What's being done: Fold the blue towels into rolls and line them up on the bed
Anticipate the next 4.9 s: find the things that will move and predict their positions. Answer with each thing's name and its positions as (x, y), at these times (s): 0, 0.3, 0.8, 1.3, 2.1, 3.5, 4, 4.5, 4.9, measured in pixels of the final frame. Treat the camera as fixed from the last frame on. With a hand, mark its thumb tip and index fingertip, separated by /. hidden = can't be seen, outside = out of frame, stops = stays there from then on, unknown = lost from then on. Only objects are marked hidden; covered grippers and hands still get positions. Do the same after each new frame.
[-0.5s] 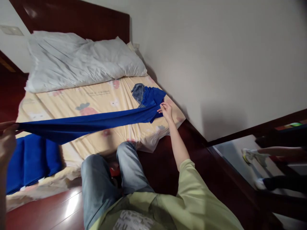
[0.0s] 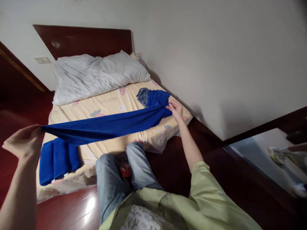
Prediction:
blue towel: (109, 126) (115, 130) (118, 132) (117, 133) (119, 133) (121, 129) (121, 131) stops
right hand: (169, 102)/(169, 103) (165, 102)/(165, 103) (144, 109)/(144, 109) (144, 110)/(144, 109) (138, 114)/(141, 111) (151, 125)/(153, 126) (153, 127)/(154, 123) (135, 131)/(136, 125) (146, 126)/(149, 122)

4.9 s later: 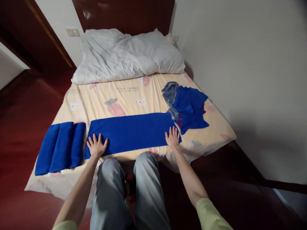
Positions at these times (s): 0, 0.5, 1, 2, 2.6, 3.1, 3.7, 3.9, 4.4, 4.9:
left hand: (107, 139)/(99, 134) (109, 129)/(103, 123) (105, 126)/(99, 122) (106, 127)/(99, 122) (102, 144)/(97, 137) (100, 164)/(95, 156) (99, 166)/(95, 156) (99, 167)/(95, 156) (98, 168)/(95, 157) (108, 143)/(110, 142)
right hand: (167, 132)/(171, 127) (147, 122)/(150, 116) (172, 114)/(176, 111) (163, 120)/(166, 115) (169, 132)/(172, 126) (141, 145)/(143, 136) (131, 153)/(131, 151) (135, 154)/(133, 155) (137, 146)/(137, 152) (137, 147)/(137, 151)

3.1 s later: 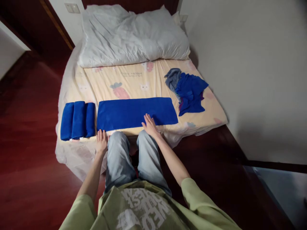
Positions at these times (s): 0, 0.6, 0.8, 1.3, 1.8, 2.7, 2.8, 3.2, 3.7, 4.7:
blue towel: (137, 113) (137, 113) (137, 113) (137, 113) (137, 113) (136, 114) (136, 113) (137, 111) (142, 106) (141, 72)
left hand: (109, 136)/(104, 130) (108, 138)/(104, 131) (108, 139)/(104, 131) (107, 140)/(104, 131) (115, 120)/(117, 120) (138, 100)/(139, 100) (139, 100)/(139, 99) (139, 97)/(140, 96) unknown
right hand: (143, 122)/(144, 116) (135, 129)/(134, 128) (138, 130)/(136, 131) (140, 123)/(139, 128) (140, 124)/(139, 128) (140, 124)/(139, 129) (140, 124)/(138, 129) (140, 125)/(137, 128) (150, 119)/(147, 124) (209, 12)/(195, 23)

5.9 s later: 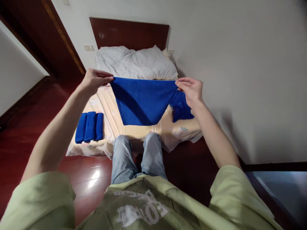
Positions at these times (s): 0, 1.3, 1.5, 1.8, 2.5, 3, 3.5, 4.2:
blue towel: (143, 100) (133, 112) (133, 116) (134, 116) (134, 117) (135, 121) stops
left hand: (115, 79)/(111, 76) (121, 119)/(118, 119) (122, 127)/(120, 127) (121, 127)/(119, 129) (120, 129)/(119, 131) (120, 134)/(119, 134) (126, 127)/(127, 123) (126, 129)/(127, 123)
right hand: (175, 82)/(177, 81) (146, 117)/(149, 117) (145, 124)/(148, 125) (146, 124)/(148, 126) (148, 129)/(150, 130) (147, 133)/(152, 132) (148, 129)/(151, 130) (141, 111)/(143, 109)

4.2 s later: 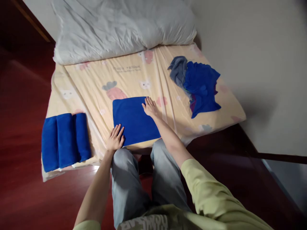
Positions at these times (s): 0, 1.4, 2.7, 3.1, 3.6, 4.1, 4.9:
left hand: (124, 136)/(124, 127) (124, 136)/(125, 127) (118, 148)/(115, 147) (119, 148)/(116, 147) (115, 117)/(113, 117) (116, 102)/(115, 101) (117, 100)/(114, 98)
right hand: (143, 104)/(145, 99) (143, 105)/(144, 98) (160, 138)/(160, 137) (161, 137)/(160, 138) (150, 111)/(152, 115) (147, 99)/(148, 99) (148, 93)/(149, 94)

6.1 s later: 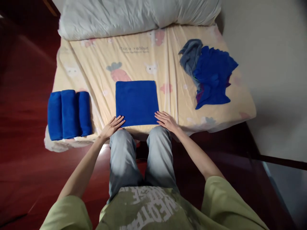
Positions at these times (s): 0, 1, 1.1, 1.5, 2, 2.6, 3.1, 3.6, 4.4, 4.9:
left hand: (123, 128)/(127, 121) (120, 127)/(124, 123) (120, 127)/(124, 123) (120, 127)/(123, 124) (119, 123)/(121, 121) (115, 119)/(116, 119) stops
right hand: (157, 122)/(152, 117) (158, 125)/(154, 122) (158, 124)/(154, 122) (157, 124)/(154, 122) (160, 119)/(156, 117) (159, 114)/(158, 115) (159, 112)/(158, 114) stops

